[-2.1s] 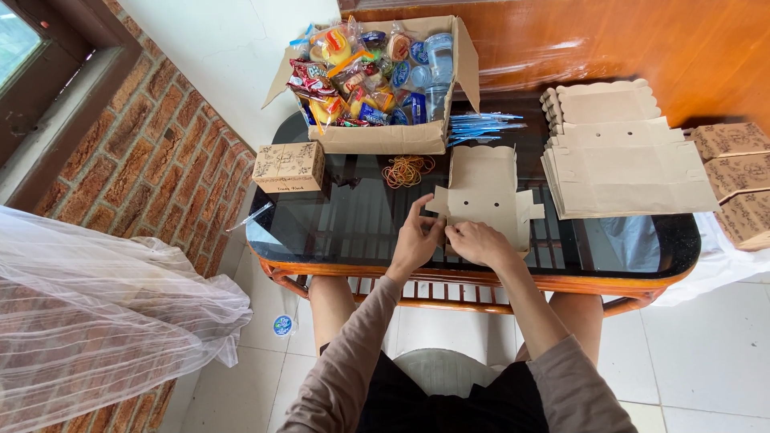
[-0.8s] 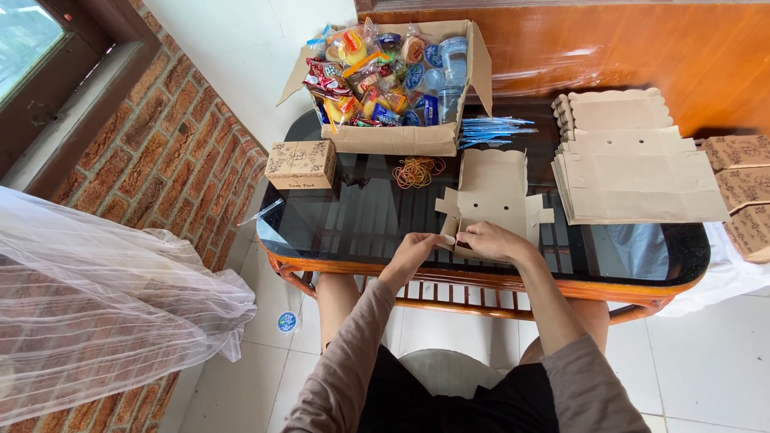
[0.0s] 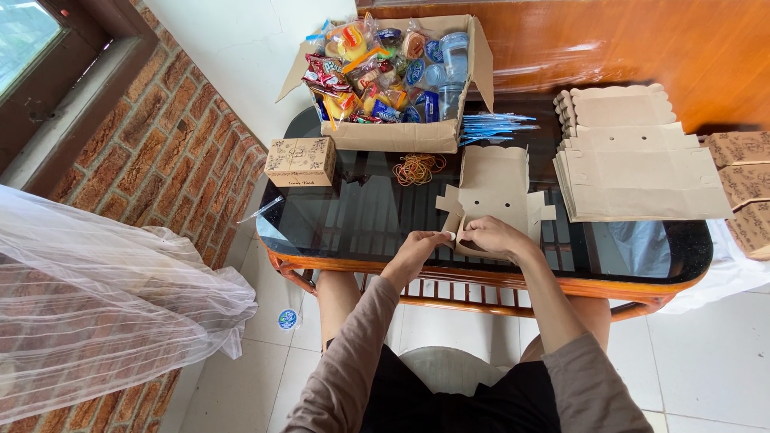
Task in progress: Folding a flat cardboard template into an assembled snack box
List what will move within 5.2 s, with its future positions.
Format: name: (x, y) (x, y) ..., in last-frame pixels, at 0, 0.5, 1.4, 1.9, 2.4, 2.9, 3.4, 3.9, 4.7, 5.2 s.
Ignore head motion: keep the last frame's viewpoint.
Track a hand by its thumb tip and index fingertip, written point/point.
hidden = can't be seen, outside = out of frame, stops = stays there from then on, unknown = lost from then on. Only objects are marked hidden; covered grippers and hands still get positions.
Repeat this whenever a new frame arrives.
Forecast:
left hand: (452, 231)/(455, 238) (457, 233)/(459, 240) (456, 233)/(458, 239) (453, 232)/(459, 235) (454, 234)/(460, 237) (460, 241)/(457, 235) (458, 248)/(455, 237) (436, 226)/(435, 215) (457, 197)/(464, 195) (459, 199)/(462, 195)
right hand: (464, 237)/(465, 248) (462, 237)/(462, 245) (461, 234)/(462, 247) (462, 238)/(464, 248) (464, 238)/(466, 245) (461, 239)/(462, 236) (461, 238)/(461, 228) (488, 220)/(484, 215) (481, 219)/(472, 201) (481, 219)/(473, 196)

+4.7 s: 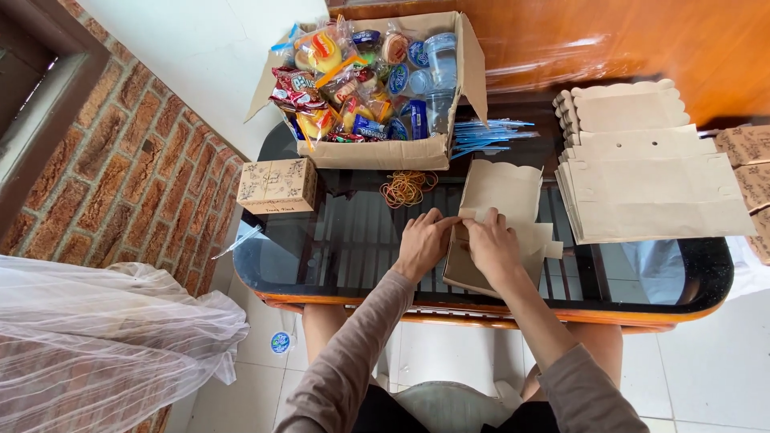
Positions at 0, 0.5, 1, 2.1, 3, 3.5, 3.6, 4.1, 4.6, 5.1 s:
left hand: (451, 224)/(458, 220) (454, 226)/(456, 222) (446, 238)/(454, 236) (453, 238)/(457, 225) (455, 235)/(457, 225) (455, 236)/(457, 225) (454, 236)/(457, 224) (455, 234)/(457, 225) (456, 236)/(455, 226) (455, 238)/(452, 232)
right hand: (478, 245)/(468, 224) (478, 246)/(468, 218) (474, 247)/(464, 217) (575, 242)/(570, 228) (546, 271)/(544, 243) (547, 275)/(528, 232) (541, 258)/(529, 231) (539, 237)/(529, 212) (534, 240)/(528, 219) (539, 245)/(530, 234)

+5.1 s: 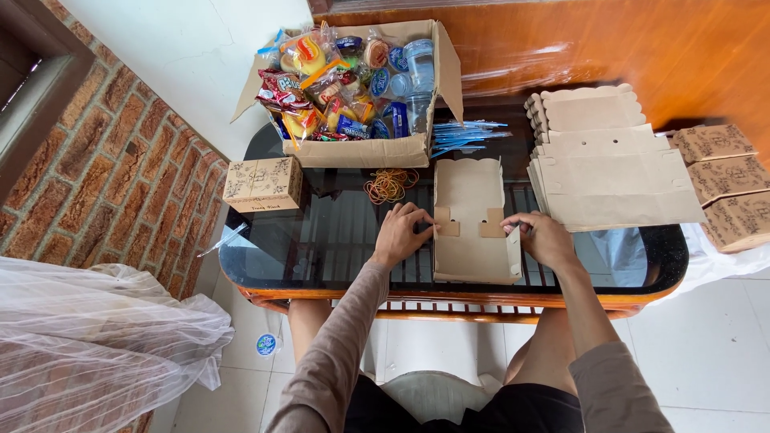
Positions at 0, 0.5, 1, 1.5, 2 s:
left hand: (435, 229)/(431, 223) (432, 228)/(437, 210) (430, 231)/(437, 207) (423, 209)/(428, 197) (496, 266)/(493, 269)
right hand: (511, 233)/(504, 224) (512, 235)/(505, 222) (502, 239)/(502, 212) (502, 197)/(512, 223) (492, 210)/(514, 219)

